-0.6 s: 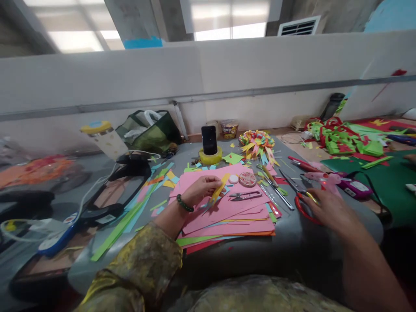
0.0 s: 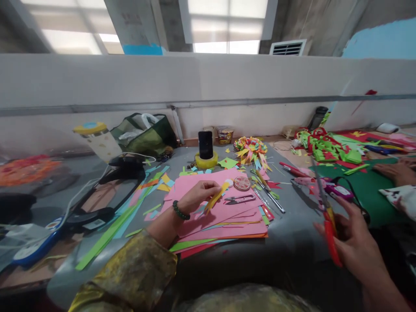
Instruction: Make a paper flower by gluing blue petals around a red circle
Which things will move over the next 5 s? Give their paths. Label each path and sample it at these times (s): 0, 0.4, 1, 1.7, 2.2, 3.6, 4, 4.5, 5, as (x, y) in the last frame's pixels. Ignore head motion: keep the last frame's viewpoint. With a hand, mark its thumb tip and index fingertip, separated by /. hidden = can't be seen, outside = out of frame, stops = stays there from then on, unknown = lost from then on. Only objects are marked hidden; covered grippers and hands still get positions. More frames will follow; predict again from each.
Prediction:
yellow paper strip: (217, 197) (220, 199) (223, 212) (201, 203) (208, 220) hidden hidden hidden hidden
red and yellow handled scissors: (327, 213) (283, 230) (274, 231) (295, 200) (297, 203) stops
pink hot glue gun: (311, 185) (311, 185) (311, 185) (311, 185) hidden (223, 196) (224, 194) (229, 190) (230, 190)
left hand: (227, 190)/(219, 196) (231, 193)/(223, 200) (239, 203)/(230, 210) (205, 207)/(201, 211) (207, 221)/(209, 227) (198, 230)/(203, 235) (198, 229)/(203, 234) (200, 230)/(203, 234) (202, 228)/(202, 234)
right hand: (312, 221)/(325, 196) (280, 260)/(262, 217) (262, 240)/(258, 225) (291, 202)/(293, 203) unknown

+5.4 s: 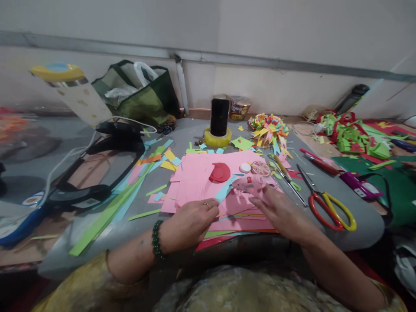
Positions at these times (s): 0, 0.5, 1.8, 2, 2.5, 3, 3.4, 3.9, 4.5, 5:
yellow paper strip: hidden hidden (216, 196) (213, 190) (229, 186) (225, 184) (222, 186) (224, 187) stops
pink hot glue gun: (252, 185) (254, 178) (340, 176) (339, 177) (343, 180) stops
left hand: (214, 216)/(216, 222) (216, 216)/(215, 222) (221, 201)/(218, 205) (225, 194)/(216, 198) (239, 192)/(226, 170) (229, 180)/(222, 170) (223, 186)/(214, 192) (220, 194)/(217, 189) (217, 196)/(219, 188) (215, 197)/(219, 187)
right hand: (248, 196)/(250, 199) (252, 187)/(259, 194) (328, 183)/(336, 189) (328, 185)/(336, 191) (334, 191)/(325, 192) (233, 172)/(234, 164) (230, 174)/(232, 165) (234, 176)/(234, 169) (233, 177)/(233, 171) (232, 178)/(232, 172)

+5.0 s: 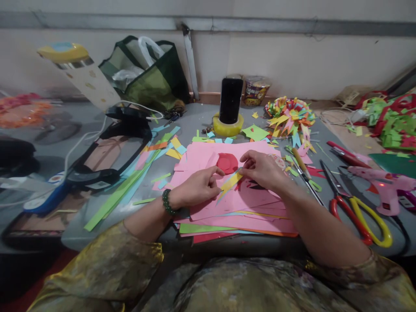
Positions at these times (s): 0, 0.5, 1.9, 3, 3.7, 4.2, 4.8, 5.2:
left hand: (218, 191)/(224, 180) (217, 190)/(224, 179) (216, 189)/(225, 177) (217, 178)/(223, 176) (221, 190)/(224, 191) (220, 189)/(224, 190) (219, 189)/(224, 188) (218, 184)/(220, 184)
right hand: (239, 171)/(240, 165) (239, 171)/(239, 166) (242, 170)/(238, 166) (231, 180)/(236, 160) (237, 172)/(241, 153) (237, 173)/(242, 152) (235, 170)/(240, 152) (249, 160)/(245, 156)

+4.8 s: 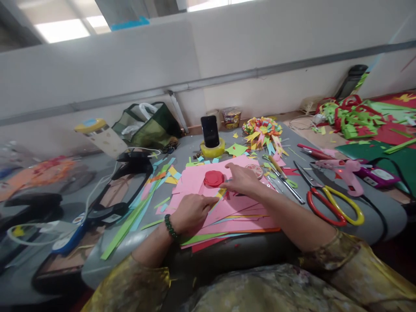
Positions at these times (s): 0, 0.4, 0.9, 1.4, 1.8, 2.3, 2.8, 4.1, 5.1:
yellow paper strip: (221, 192) (219, 193) (221, 188) (173, 185) (159, 183) (186, 184) (171, 167) (216, 177) (217, 185)
left hand: (212, 202)/(218, 201) (210, 198)/(213, 198) (215, 195)/(211, 198) (180, 191)/(170, 197) (170, 187)/(167, 186) (185, 189)/(178, 191) (181, 172)/(176, 170) (220, 179)/(223, 178) (229, 179)/(223, 182)
right hand: (224, 183)/(226, 168) (232, 172)/(230, 170) (234, 190)/(227, 191) (239, 219)/(226, 222) (223, 222)/(213, 217) (221, 225)/(212, 219) (222, 177)/(222, 181) (234, 174)/(231, 169) (318, 196)/(320, 185)

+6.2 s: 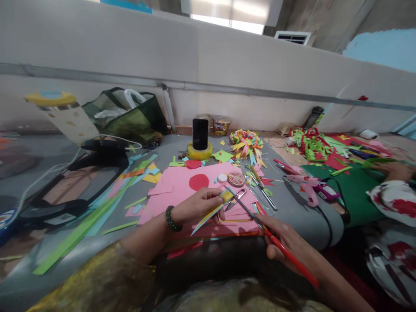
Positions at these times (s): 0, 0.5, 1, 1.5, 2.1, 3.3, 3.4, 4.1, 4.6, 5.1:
yellow paper strip: (214, 209) (214, 212) (212, 196) (210, 185) (215, 192) (227, 188) (257, 168) (246, 142) (228, 161) (251, 148)
red and yellow handled scissors: (265, 230) (269, 227) (282, 208) (284, 201) (296, 201) stops
right hand: (265, 257)/(246, 216) (266, 238)/(253, 221) (282, 206)/(281, 201) (285, 200)/(285, 194) (252, 179)/(250, 169) (234, 179)/(235, 172) (270, 161)/(271, 153) (250, 147)/(254, 145) (233, 163)/(236, 161) (259, 154)/(263, 152)

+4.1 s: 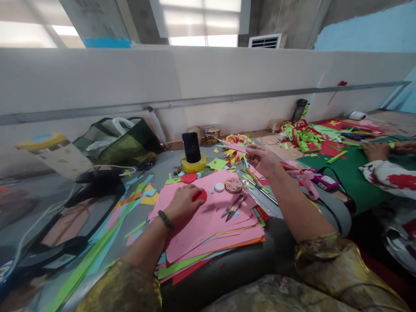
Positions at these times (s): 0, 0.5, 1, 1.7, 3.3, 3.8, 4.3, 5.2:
yellow paper strip: (235, 147) (222, 169) (241, 152) (239, 156) (239, 156) (244, 153) (244, 155) (235, 150)
left hand: (201, 199)/(203, 195) (218, 197)/(209, 180) (228, 202)/(221, 179) (216, 180)/(221, 165) (227, 174)/(228, 173) (221, 159)/(219, 160) (218, 158)/(214, 154) (221, 170)/(221, 163)
right hand: (241, 152)/(244, 149) (227, 170)/(231, 167) (250, 157)/(253, 154) (251, 159)/(254, 156) (252, 159)/(254, 156) (254, 158)/(256, 156) (252, 159)/(252, 157) (227, 163)/(231, 154)

